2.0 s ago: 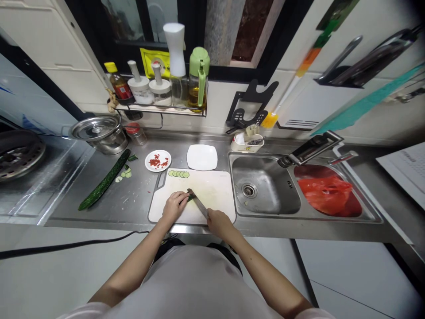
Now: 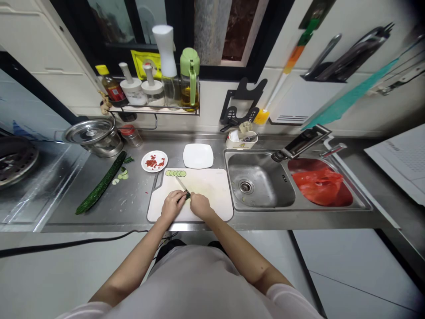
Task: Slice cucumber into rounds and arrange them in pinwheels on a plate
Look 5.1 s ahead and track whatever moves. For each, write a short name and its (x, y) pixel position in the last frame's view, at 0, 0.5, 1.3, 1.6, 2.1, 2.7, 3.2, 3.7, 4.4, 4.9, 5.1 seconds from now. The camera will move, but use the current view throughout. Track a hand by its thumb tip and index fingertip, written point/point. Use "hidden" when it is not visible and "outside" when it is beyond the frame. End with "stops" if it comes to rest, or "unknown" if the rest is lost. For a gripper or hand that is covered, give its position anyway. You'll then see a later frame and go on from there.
black-handled kitchen knife: (187, 191) (191, 197) (188, 193) (190, 197) (193, 200) (188, 193) (186, 190) (192, 197) (202, 197) (206, 197) (206, 197)
left hand: (184, 196)/(187, 193) (184, 196)/(187, 193) (184, 196)/(187, 193) (184, 195)/(187, 193) (184, 195)/(187, 193) (184, 195)/(187, 193) (184, 196)/(187, 193) (184, 196)/(187, 194) (178, 188)/(177, 186) (194, 190)/(193, 185) (195, 191)/(194, 188)
right hand: (195, 200)/(191, 198) (202, 208)/(199, 208) (196, 203)/(194, 202) (199, 206)/(196, 205) (202, 210)/(200, 209) (196, 203)/(195, 202) (194, 199)/(192, 198) (199, 206)/(198, 206) (213, 203)/(209, 201) (214, 201)/(210, 193) (215, 201)/(211, 193)

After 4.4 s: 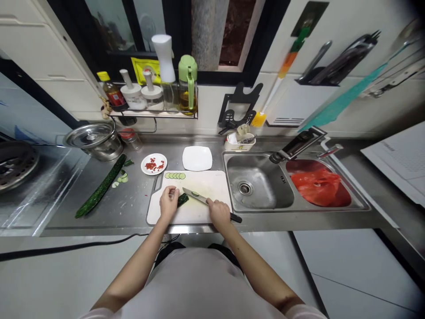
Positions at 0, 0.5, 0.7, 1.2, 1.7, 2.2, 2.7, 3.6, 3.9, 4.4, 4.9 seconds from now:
black-handled kitchen knife: (201, 198) (205, 199) (206, 199) (209, 201) (211, 198) (211, 197) (210, 197) (213, 191) (210, 190) (208, 191) (200, 194)
thin cucumber slice: (195, 194) (194, 192) (195, 192) (186, 181) (185, 175) stops
left hand: (178, 190)/(177, 188) (193, 192)/(192, 187) (194, 193)/(194, 190) (186, 181)/(184, 182) (184, 175)/(183, 177) (184, 174)/(184, 174) (183, 175)/(184, 174) (162, 182)/(162, 179) (170, 192)/(171, 191) (181, 199)/(182, 197) (183, 199)/(185, 195)
right hand: (212, 205)/(209, 203) (213, 203)/(210, 194) (214, 203)/(210, 194) (221, 208)/(218, 199) (224, 207)/(221, 199) (224, 207)/(221, 198) (223, 206)/(220, 198) (222, 201)/(220, 197) (218, 200)/(216, 196) (215, 201)/(213, 200) (206, 203)/(206, 206)

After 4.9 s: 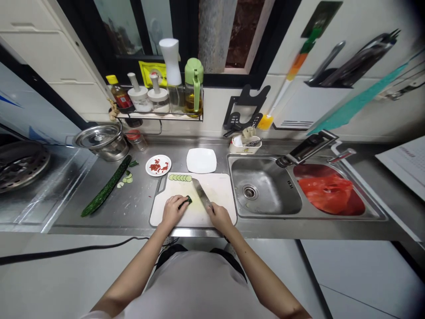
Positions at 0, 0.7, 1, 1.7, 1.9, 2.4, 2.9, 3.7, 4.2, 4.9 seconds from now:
black-handled kitchen knife: (204, 198) (195, 201) (196, 201) (199, 208) (198, 206) (192, 198) (188, 194) (193, 200) (188, 194) (193, 202)
right hand: (209, 207)/(209, 210) (202, 210)/(202, 211) (203, 211)/(202, 212) (208, 219)/(206, 219) (206, 217)/(205, 217) (200, 209)/(198, 209) (194, 202)/(192, 201) (201, 211)/(199, 211) (195, 205)/(192, 204) (202, 212)/(200, 213)

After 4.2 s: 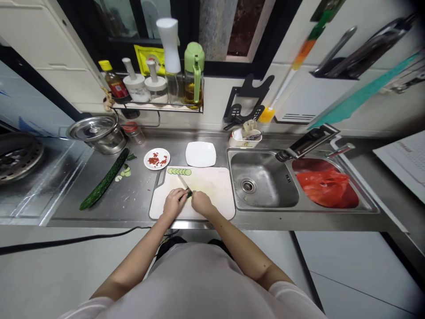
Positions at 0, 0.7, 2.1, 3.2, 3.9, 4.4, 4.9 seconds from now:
black-handled kitchen knife: (187, 188) (192, 196) (191, 193) (197, 200) (209, 186) (212, 194) (216, 195)
thin cucumber slice: hidden hidden hidden hidden (206, 180) (202, 186) (188, 176)
left hand: (186, 194)/(189, 192) (186, 194)/(189, 191) (187, 194)/(189, 192) (187, 195)/(190, 192) (185, 177)/(185, 173) (204, 186)/(204, 184) (187, 176)/(186, 176)
right hand: (195, 198)/(192, 197) (201, 205)/(199, 205) (199, 203)/(196, 203) (205, 210)/(203, 210) (218, 196)/(216, 185) (219, 198)/(214, 190) (226, 206)/(225, 195)

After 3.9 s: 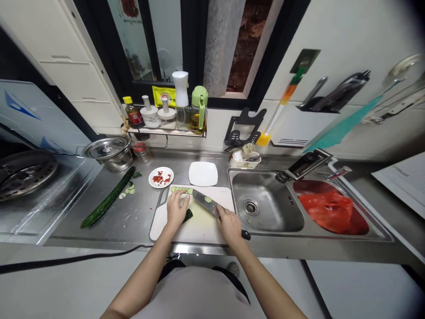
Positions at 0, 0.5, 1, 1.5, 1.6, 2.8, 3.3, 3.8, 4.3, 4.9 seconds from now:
black-handled kitchen knife: (211, 206) (214, 214) (217, 216) (219, 214) (219, 214) (211, 211) (200, 212) (198, 214) (194, 212) (195, 215)
thin cucumber slice: (208, 199) (204, 206) (190, 195) (193, 190) stops
left hand: (187, 196)/(187, 192) (206, 205)/(205, 203) (189, 195)/(188, 195) (191, 189)/(191, 190) (191, 189)/(191, 190) (178, 203)/(178, 202) (188, 218)/(187, 210) (185, 215)/(186, 208) stops
right hand: (219, 217)/(218, 206) (220, 218)/(216, 210) (228, 228)/(227, 217) (230, 227)/(228, 216) (229, 226)/(228, 216) (220, 221)/(218, 219) (206, 220)/(206, 224) (203, 223)/(204, 226) (200, 222)/(200, 224) (202, 225)/(201, 226)

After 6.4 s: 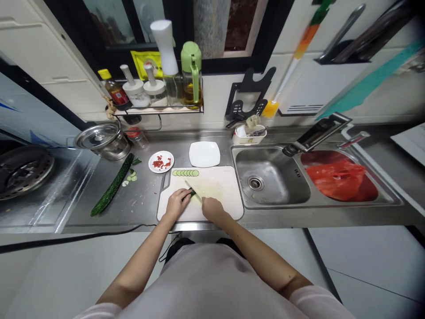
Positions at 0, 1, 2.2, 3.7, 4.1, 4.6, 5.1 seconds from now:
black-handled kitchen knife: (197, 195) (196, 195) (197, 197) (200, 199) (207, 199) (212, 197) (219, 200)
left hand: (189, 195)/(193, 191) (189, 195)/(193, 191) (189, 196)/(192, 192) (190, 196)/(193, 192) (190, 195)/(191, 190) (195, 188)/(195, 182) (207, 191)/(208, 189)
right hand: (206, 204)/(204, 205) (205, 205)/(202, 205) (206, 208)/(204, 207) (207, 209)/(206, 208) (217, 208)/(215, 208) (221, 207)/(220, 197) (225, 207)/(223, 196)

